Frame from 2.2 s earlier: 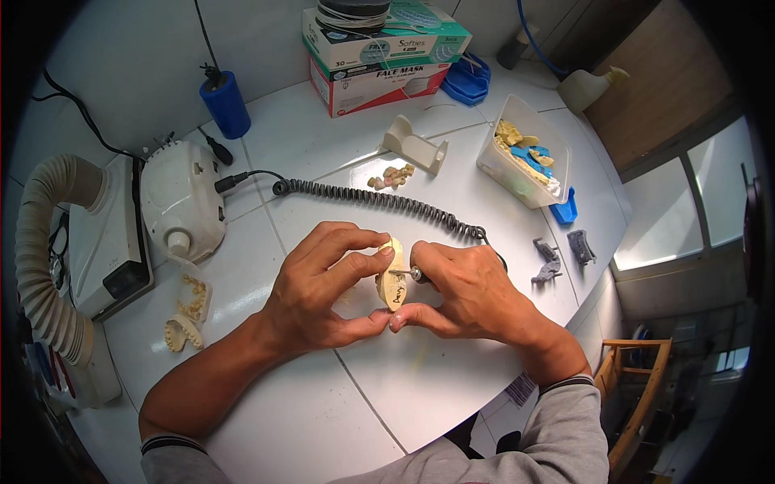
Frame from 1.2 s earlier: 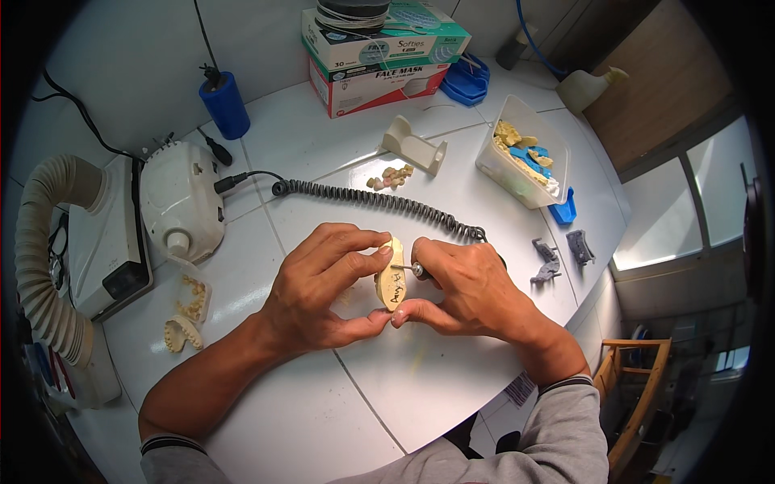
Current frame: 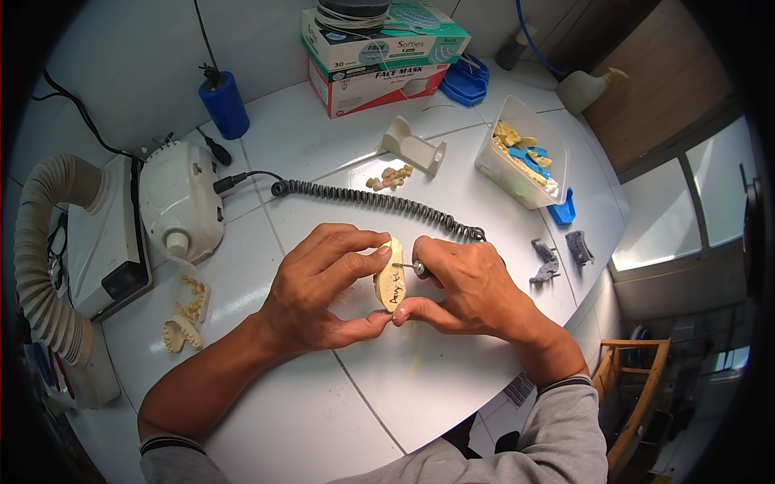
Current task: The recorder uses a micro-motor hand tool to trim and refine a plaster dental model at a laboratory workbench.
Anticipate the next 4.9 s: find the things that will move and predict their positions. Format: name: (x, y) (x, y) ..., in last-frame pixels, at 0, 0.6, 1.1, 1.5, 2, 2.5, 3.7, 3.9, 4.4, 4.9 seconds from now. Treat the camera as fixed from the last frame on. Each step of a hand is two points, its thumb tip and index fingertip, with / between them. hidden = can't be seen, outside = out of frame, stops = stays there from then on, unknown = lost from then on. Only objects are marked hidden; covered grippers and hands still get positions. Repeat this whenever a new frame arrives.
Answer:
yellow plaster dental model: (391, 276) (391, 275) (392, 276) (392, 276) (392, 277) (392, 276) (382, 261) (375, 261) (382, 278) (381, 277)
micro-motor handpiece with coiled cord: (423, 270) (424, 268) (423, 269) (425, 266) (425, 267) (425, 269) (436, 260) (437, 243) (452, 243) (448, 241)
left hand: (379, 309)/(385, 259) (379, 309)/(386, 259) (380, 312)/(389, 261) (378, 311)/(389, 262) (379, 311)/(388, 263) (379, 312)/(387, 264) (374, 300)/(383, 243) (370, 296)/(379, 238) (371, 301)/(379, 246) (367, 305)/(378, 249)
right hand: (390, 320)/(429, 271) (390, 318)/(432, 271) (390, 319)/(429, 271) (390, 319)/(429, 270) (391, 318)/(430, 270) (392, 316)/(434, 271) (401, 302)/(444, 266) (428, 241)/(452, 255) (421, 240)/(451, 233) (420, 236)/(447, 234)

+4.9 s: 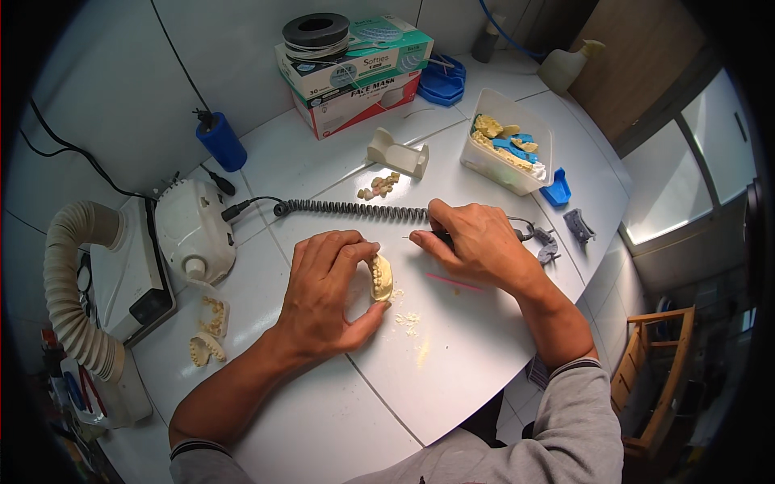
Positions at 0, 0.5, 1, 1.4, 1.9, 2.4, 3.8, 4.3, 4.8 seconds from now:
yellow plaster dental model: (381, 278) (366, 264) (365, 260) (369, 265) (388, 281) (390, 270) (375, 254) stops
micro-motor handpiece with coiled cord: (443, 237) (439, 231) (441, 229) (452, 239) (464, 221) (458, 210) (439, 215) (443, 213) (424, 242)
left hand: (373, 306)/(374, 253) (369, 297)/(361, 247) (371, 285)/(360, 225) (378, 291)/(365, 233) (390, 312)/(386, 245) (394, 299)/(385, 242) (383, 279)/(379, 220) (379, 276)/(374, 216) (375, 282)/(369, 218)
right hand: (415, 237)/(442, 231) (414, 230)/(440, 231) (421, 241)/(443, 228) (408, 246)/(432, 215) (434, 201)/(447, 196) (436, 188)/(439, 189) (429, 214)/(439, 202) (439, 224)/(435, 203) (406, 252)/(405, 230)

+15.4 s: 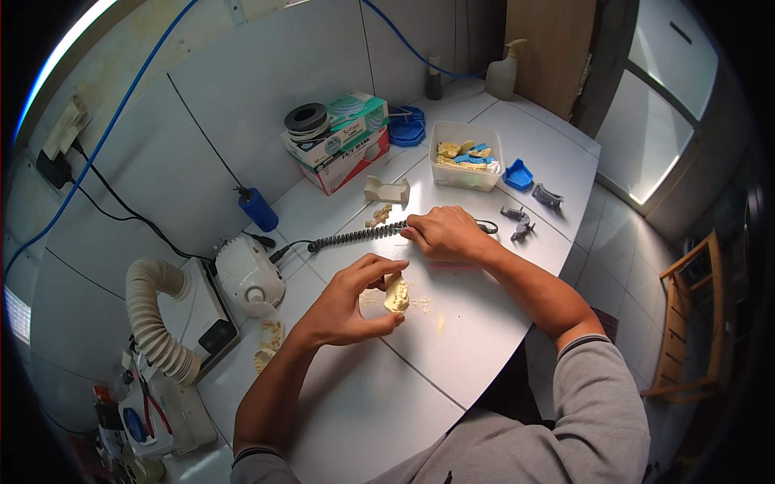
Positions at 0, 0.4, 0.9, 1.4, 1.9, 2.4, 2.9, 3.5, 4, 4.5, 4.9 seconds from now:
yellow plaster dental model: (396, 293) (397, 271) (385, 268) (390, 270) (411, 330) (411, 338) stops
micro-motor handpiece with coiled cord: (418, 225) (420, 225) (425, 228) (428, 222) (476, 298) (466, 316) stops
left hand: (396, 318)/(410, 262) (397, 303)/(404, 244) (389, 287)/(375, 244) (400, 293)/(384, 256) (413, 349)/(404, 311) (415, 356)/(405, 322) stops
right hand: (404, 232)/(418, 233) (403, 228)/(419, 230) (403, 230)/(421, 227) (408, 226)/(423, 219) (449, 317)/(450, 301) (444, 331)/(436, 319) (439, 330)/(429, 308) (445, 330)/(431, 315) stops

